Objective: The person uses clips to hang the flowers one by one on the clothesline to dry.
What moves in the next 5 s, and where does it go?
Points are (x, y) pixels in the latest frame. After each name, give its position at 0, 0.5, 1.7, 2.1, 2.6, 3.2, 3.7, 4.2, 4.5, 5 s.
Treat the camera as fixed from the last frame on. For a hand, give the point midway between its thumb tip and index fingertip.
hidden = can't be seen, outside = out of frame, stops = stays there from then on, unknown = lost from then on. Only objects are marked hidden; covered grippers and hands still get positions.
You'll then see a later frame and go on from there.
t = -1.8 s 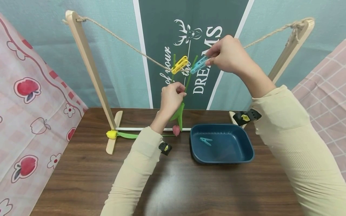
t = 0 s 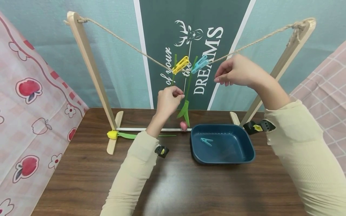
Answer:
left hand: (187, 94) (184, 96) (171, 103) (165, 105) (159, 110) (153, 117) (150, 121) (147, 125) (145, 126) (142, 130)
right hand: (220, 79) (220, 87) (222, 99) (222, 105) (222, 109) (221, 120) (219, 128) (219, 133) (219, 134) (218, 138)

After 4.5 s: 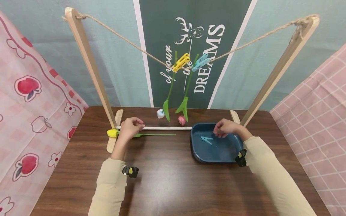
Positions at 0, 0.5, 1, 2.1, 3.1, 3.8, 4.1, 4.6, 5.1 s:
light blue clothespin: (207, 140) (207, 140) (207, 140) (209, 139) (210, 136) (206, 131) (202, 130) (195, 131) (188, 131)
left hand: (145, 125) (142, 128) (141, 130) (142, 132) (146, 131) (155, 130) (161, 131) (168, 132) (176, 133)
right hand: (220, 134) (219, 137) (218, 141) (221, 138) (221, 134) (217, 129) (213, 129) (206, 129) (198, 130)

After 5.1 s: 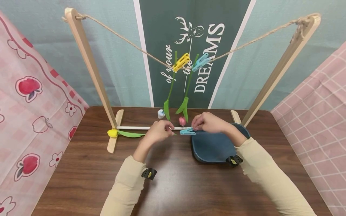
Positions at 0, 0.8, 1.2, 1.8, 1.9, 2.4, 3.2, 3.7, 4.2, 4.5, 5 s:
right hand: (199, 130) (195, 131) (193, 132) (192, 132) (192, 133) (192, 133) (191, 133) (191, 132) (192, 131) (193, 130) (196, 130)

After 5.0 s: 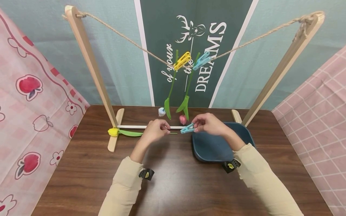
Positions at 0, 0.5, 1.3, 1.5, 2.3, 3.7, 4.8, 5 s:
light blue clothespin: (188, 129) (189, 128) (190, 128) (190, 128) (192, 130) (193, 130) (195, 129) (195, 128)
left hand: (172, 131) (167, 131) (160, 131) (158, 130) (154, 132) (152, 137) (154, 134) (155, 131)
right hand: (197, 129) (199, 128) (201, 127) (201, 128) (202, 128) (204, 129) (206, 128) (206, 128)

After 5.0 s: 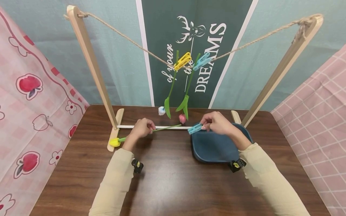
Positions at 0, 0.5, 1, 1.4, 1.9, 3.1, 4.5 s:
light blue clothespin: (195, 128) (197, 127) (198, 126) (199, 126) (200, 126) (205, 120) (213, 109)
yellow artificial tulip: (142, 134) (145, 132) (151, 131) (156, 129) (164, 125) (176, 121) (187, 114)
left hand: (154, 131) (157, 130) (162, 126) (166, 123) (172, 120) (182, 115) (194, 105)
right hand: (206, 128) (207, 126) (209, 124) (210, 124) (211, 125) (217, 118) (226, 107)

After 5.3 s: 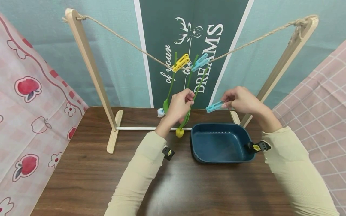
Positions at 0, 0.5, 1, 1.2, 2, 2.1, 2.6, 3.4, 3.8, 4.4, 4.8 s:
light blue clothespin: (215, 107) (216, 106) (218, 102) (219, 99) (222, 86) (222, 85) (224, 79) (227, 68) (227, 61) (225, 51) (226, 52)
yellow artificial tulip: (191, 106) (194, 102) (196, 100) (196, 100) (197, 98) (197, 98) (199, 98) (200, 96) stops
left hand: (198, 99) (201, 95) (203, 92) (203, 92) (203, 91) (204, 91) (205, 91) (206, 90) stops
right hand: (227, 104) (229, 103) (230, 99) (232, 96) (236, 82) (236, 81) (239, 74) (244, 60) (245, 54) (244, 41) (244, 42)

